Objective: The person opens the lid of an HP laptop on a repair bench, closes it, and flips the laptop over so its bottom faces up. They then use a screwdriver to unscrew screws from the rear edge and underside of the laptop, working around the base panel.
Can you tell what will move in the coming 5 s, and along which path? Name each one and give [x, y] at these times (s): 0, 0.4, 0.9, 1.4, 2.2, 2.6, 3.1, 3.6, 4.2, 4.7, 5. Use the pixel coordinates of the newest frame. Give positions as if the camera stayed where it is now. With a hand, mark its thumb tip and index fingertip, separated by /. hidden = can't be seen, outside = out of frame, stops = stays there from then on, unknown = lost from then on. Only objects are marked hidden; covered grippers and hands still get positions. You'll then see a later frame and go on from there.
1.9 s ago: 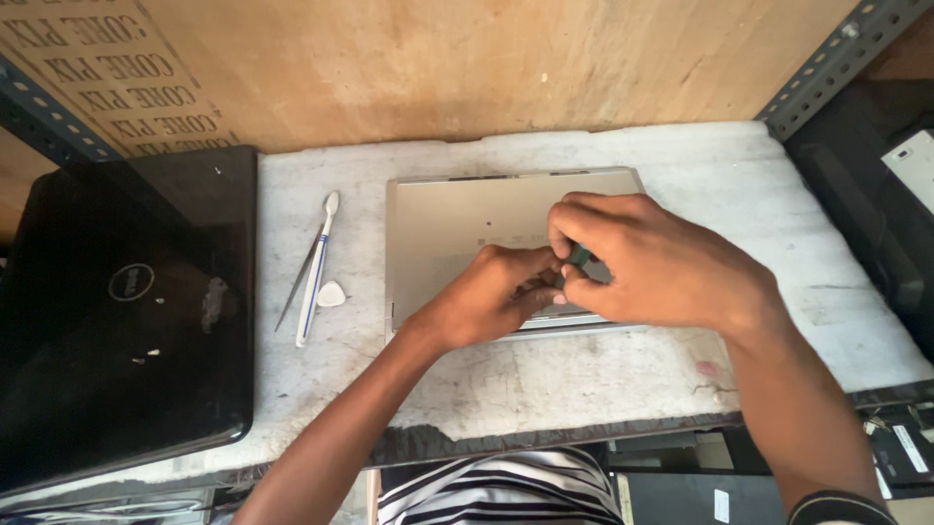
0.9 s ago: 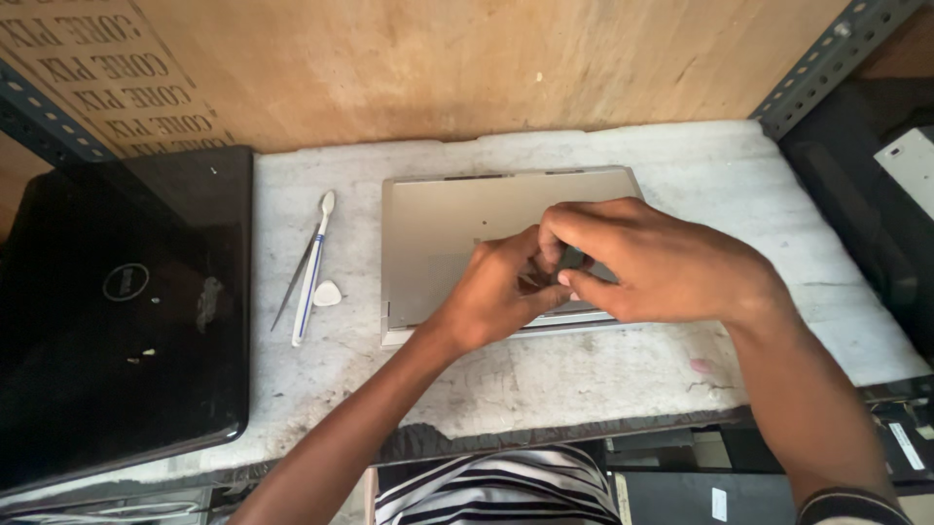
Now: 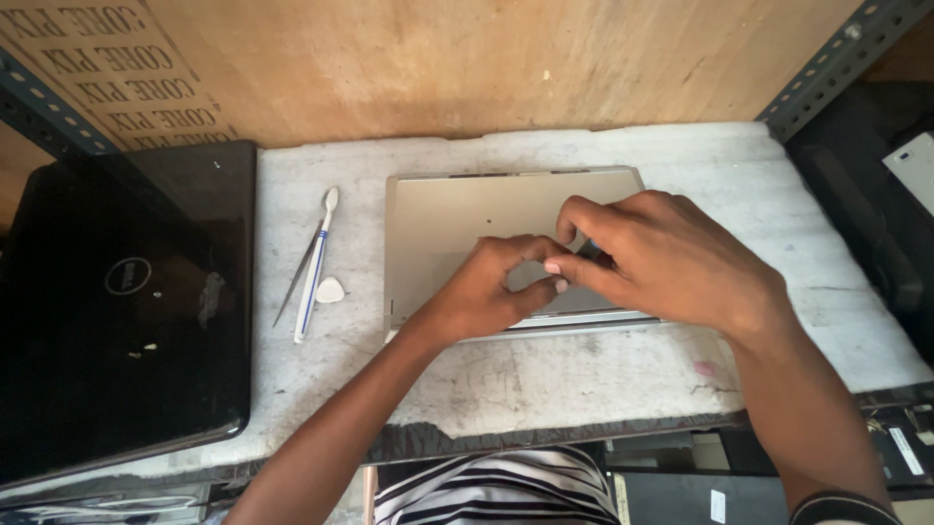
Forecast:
black and green screwdriver: [587, 255] [586, 255] [586, 256] [575, 270] [586, 256] [580, 258] [585, 256] [587, 257] [580, 259] [473, 270] [439, 270]
left hand: [561, 290]/[563, 274] [559, 290]/[565, 274] [559, 294]/[565, 276] [579, 298]/[565, 263] [561, 300]/[563, 260] [575, 299]/[563, 259] [576, 297]/[568, 252] [577, 310]/[570, 257] [548, 274]/[556, 250] [459, 298]/[467, 265] [433, 303]/[434, 279]
right hand: [548, 269]/[572, 239] [547, 269]/[570, 241] [548, 269]/[572, 241] [573, 292]/[563, 269] [551, 265]/[570, 240] [547, 270]/[561, 240] [554, 276]/[570, 242] [556, 264]/[566, 237] [582, 263]/[583, 239] [480, 271]/[486, 251] [431, 294]/[442, 267]

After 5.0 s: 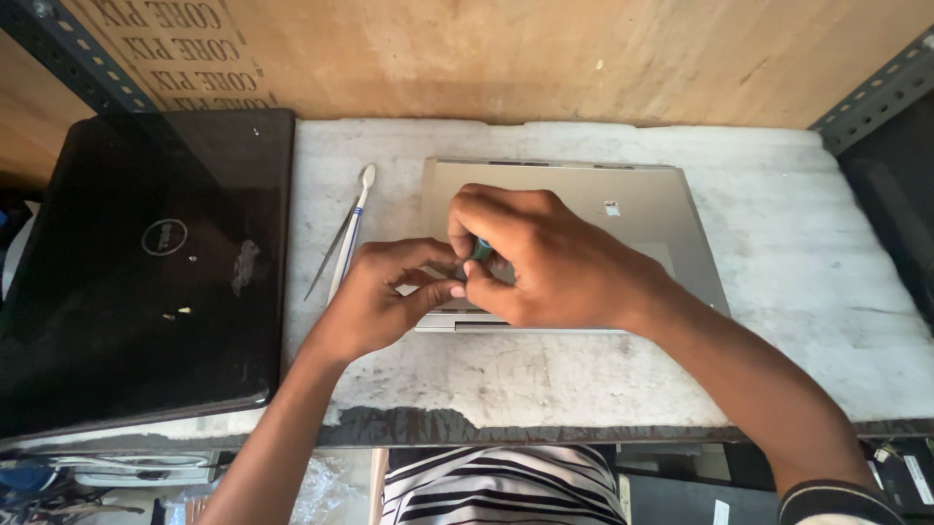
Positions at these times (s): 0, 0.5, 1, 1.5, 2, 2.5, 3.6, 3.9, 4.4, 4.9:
black and green screwdriver: [474, 257] [466, 260] [463, 276] [440, 269] [437, 262] [438, 260] [429, 256] [436, 258] [443, 221] [475, 150]
left hand: [459, 291]/[462, 266] [455, 289]/[456, 265] [452, 295]/[457, 272] [451, 288]/[447, 262] [435, 287]/[434, 259] [441, 279]/[434, 245] [435, 281]/[429, 244] [428, 286]/[427, 253] [432, 248]/[437, 225] [468, 203]/[463, 185]
right hand: [463, 281]/[479, 254] [459, 278]/[471, 255] [447, 294]/[461, 270] [430, 269]/[452, 246] [415, 278]/[440, 233] [419, 279]/[432, 243] [408, 281]/[426, 240] [437, 274]/[425, 249] [452, 229]/[446, 219] [453, 166]/[474, 144]

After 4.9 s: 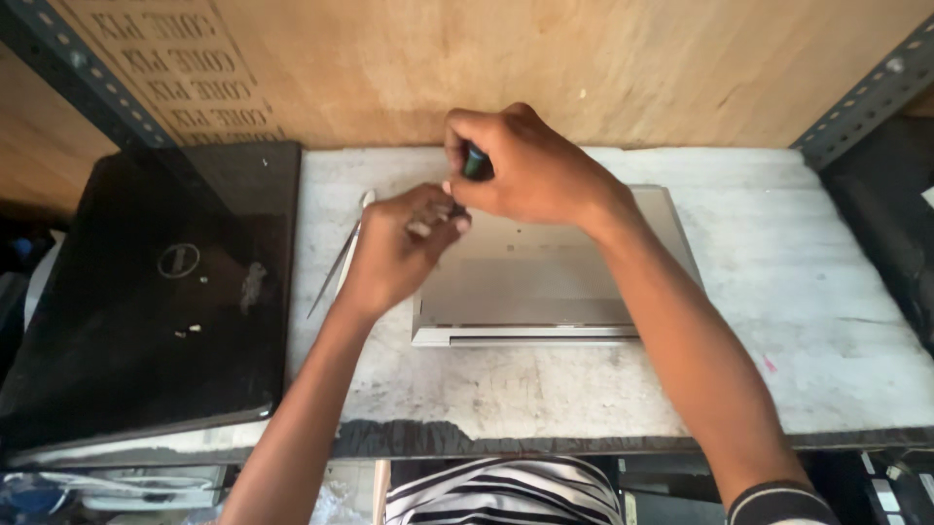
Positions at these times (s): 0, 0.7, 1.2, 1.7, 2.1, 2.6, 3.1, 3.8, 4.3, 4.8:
black and green screwdriver: [468, 175] [434, 260] [427, 271] [434, 270] [511, 155] [530, 174] stops
left hand: [463, 224]/[459, 207] [441, 290]/[433, 269] [439, 296]/[428, 262] [430, 295]/[426, 275] [493, 189]/[500, 166] [528, 198]/[533, 182] [524, 202]/[524, 188] [540, 197]/[518, 186] [525, 190]/[531, 185] [528, 200]/[518, 179]
right hand: [448, 190]/[467, 169] [422, 271]/[433, 249] [410, 284]/[427, 255] [441, 288]/[434, 266] [506, 169]/[507, 143] [533, 176]/[537, 156] [523, 180]/[532, 159] [526, 171]/[525, 150] [515, 166]/[537, 144] [504, 183]/[528, 156]

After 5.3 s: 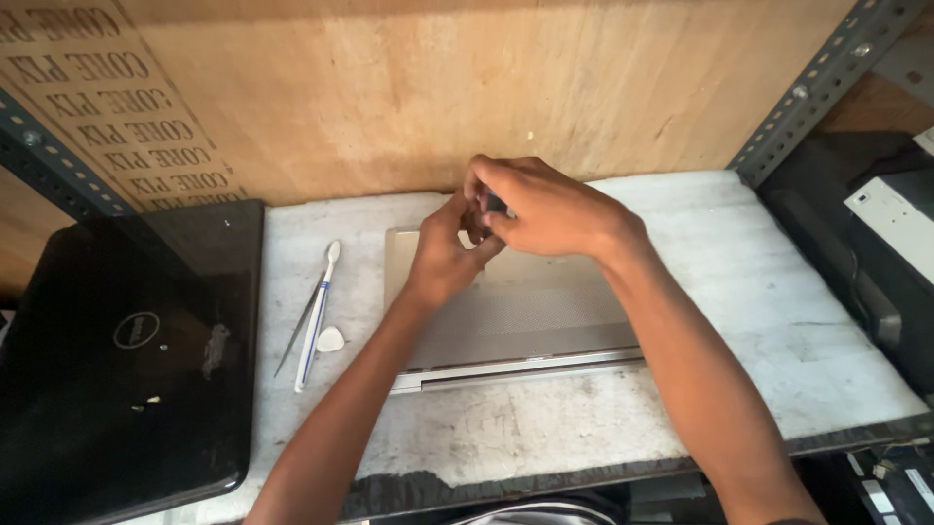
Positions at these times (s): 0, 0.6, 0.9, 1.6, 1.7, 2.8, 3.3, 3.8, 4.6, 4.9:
black and green screwdriver: [492, 211] [489, 211] [491, 207] [487, 208] [488, 207] [492, 208] [486, 205] [487, 203] [500, 197] [559, 198]
left hand: [504, 235]/[491, 207] [501, 239]/[489, 212] [485, 239]/[501, 224] [484, 238]/[488, 224] [491, 237]/[486, 224] [495, 239]/[494, 222] [499, 241]/[488, 218] [501, 235]/[485, 212] [496, 240]/[496, 219] [501, 248]/[505, 231]
right hand: [482, 217]/[481, 199] [490, 213]/[477, 193] [467, 196]/[499, 180] [465, 222]/[484, 180] [463, 219]/[490, 178] [475, 212]/[479, 184] [466, 209]/[486, 189] [464, 213]/[483, 185] [498, 204]/[496, 189] [561, 192]/[566, 173]

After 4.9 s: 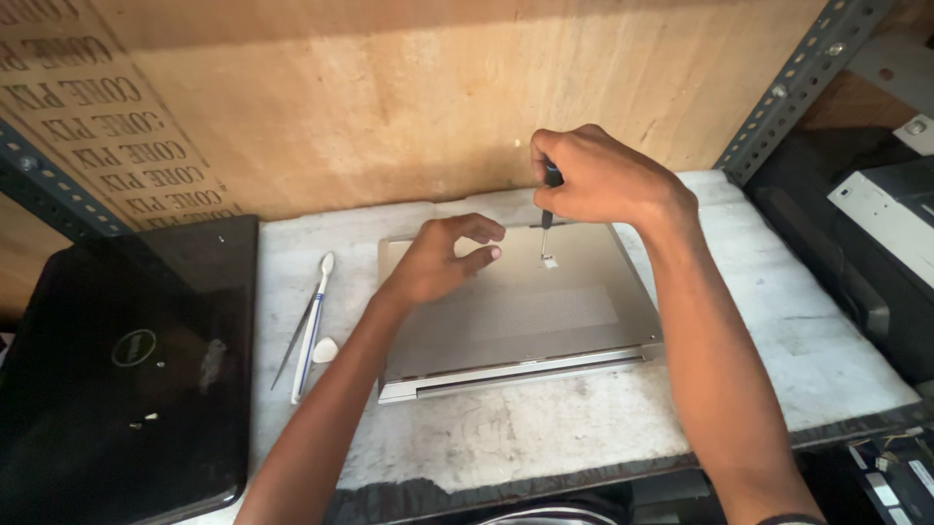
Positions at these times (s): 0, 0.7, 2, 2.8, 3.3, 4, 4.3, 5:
left hand: [494, 254]/[498, 237] [489, 296]/[500, 255] [555, 228]/[554, 209] [558, 237]/[555, 210] [563, 243]/[543, 215] [563, 239]/[548, 211] [563, 244]/[546, 227] [556, 237]/[549, 219]
right hand: [551, 197]/[555, 178] [550, 201]/[553, 183] [525, 209]/[562, 190] [549, 219]/[562, 190] [534, 200]/[567, 195] [542, 204]/[554, 195] [562, 212]/[548, 190] [557, 206]/[551, 193]

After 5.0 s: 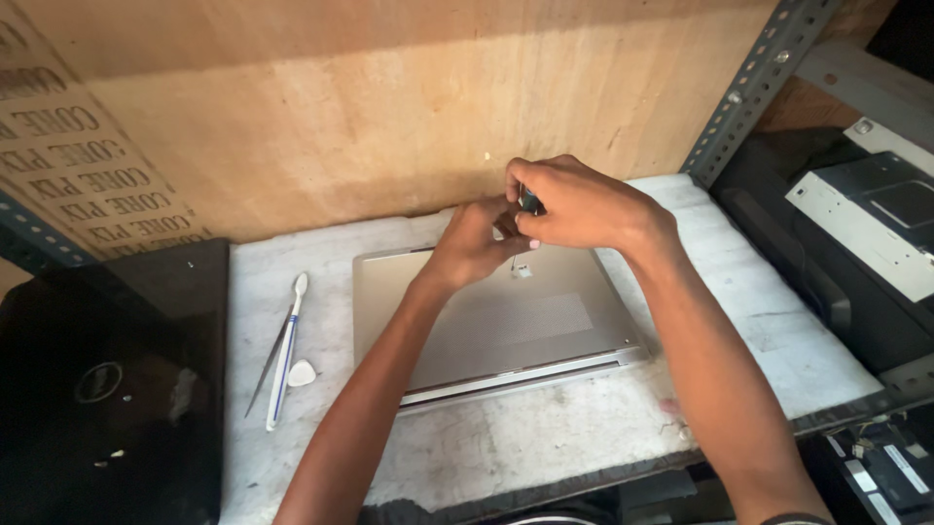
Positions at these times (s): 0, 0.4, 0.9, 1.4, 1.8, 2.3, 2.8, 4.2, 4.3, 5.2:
black and green screwdriver: [525, 213] [530, 209] [531, 212] [534, 215] [541, 208] [545, 211] [494, 142] [477, 165] [496, 161] [706, 304]
small silver screw: [190, 264] [190, 264] [190, 264] [190, 264] hidden hidden hidden [371, 185] [386, 184] [634, 341]
left hand: [533, 245]/[525, 228] [539, 245]/[526, 225] [538, 248]/[527, 229] [514, 249]/[505, 219] [186, 231]/[182, 224] [204, 265]/[192, 253] [306, 177]/[308, 175] [377, 216]/[356, 174] [374, 216]/[354, 170] [378, 219]/[363, 182]
right hand: [531, 216]/[525, 203] [531, 212]/[530, 199] [532, 215]/[533, 204] [535, 212]/[536, 196] [551, 207]/[549, 190] [554, 205]/[555, 187] [507, 137]/[526, 132] [493, 157]/[512, 150] [515, 153]/[532, 145] [716, 302]/[728, 287]

